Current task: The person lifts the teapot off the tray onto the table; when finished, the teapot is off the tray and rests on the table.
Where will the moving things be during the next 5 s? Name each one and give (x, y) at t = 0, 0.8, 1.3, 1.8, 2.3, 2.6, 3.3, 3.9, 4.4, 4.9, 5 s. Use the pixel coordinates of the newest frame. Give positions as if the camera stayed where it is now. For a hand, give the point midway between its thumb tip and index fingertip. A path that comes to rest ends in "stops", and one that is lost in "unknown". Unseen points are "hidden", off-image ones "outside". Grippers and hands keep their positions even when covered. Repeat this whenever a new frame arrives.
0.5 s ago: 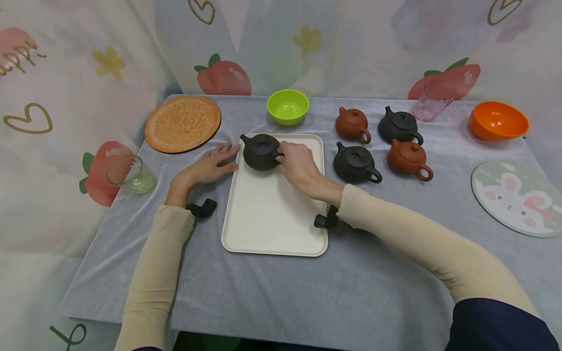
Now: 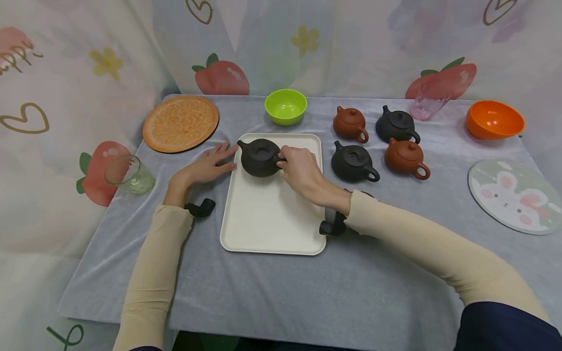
black clay teapot: (260, 158) (265, 175) (268, 186) (270, 199) (276, 207) (281, 215) (296, 224) (308, 233) (320, 240) (333, 246) (336, 246)
right hand: (279, 161) (286, 178) (290, 191) (292, 203) (299, 213) (306, 221) (321, 232) (334, 241) (347, 250) (361, 257) (364, 258)

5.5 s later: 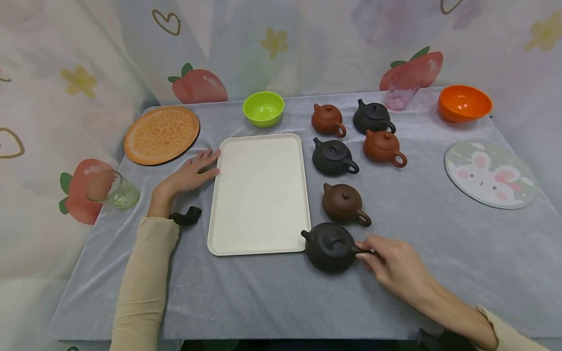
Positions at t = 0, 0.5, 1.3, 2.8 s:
black clay teapot: (330, 247) (344, 251) (374, 256) (399, 207)
right hand: (359, 258) (375, 263) (406, 271) (432, 221)

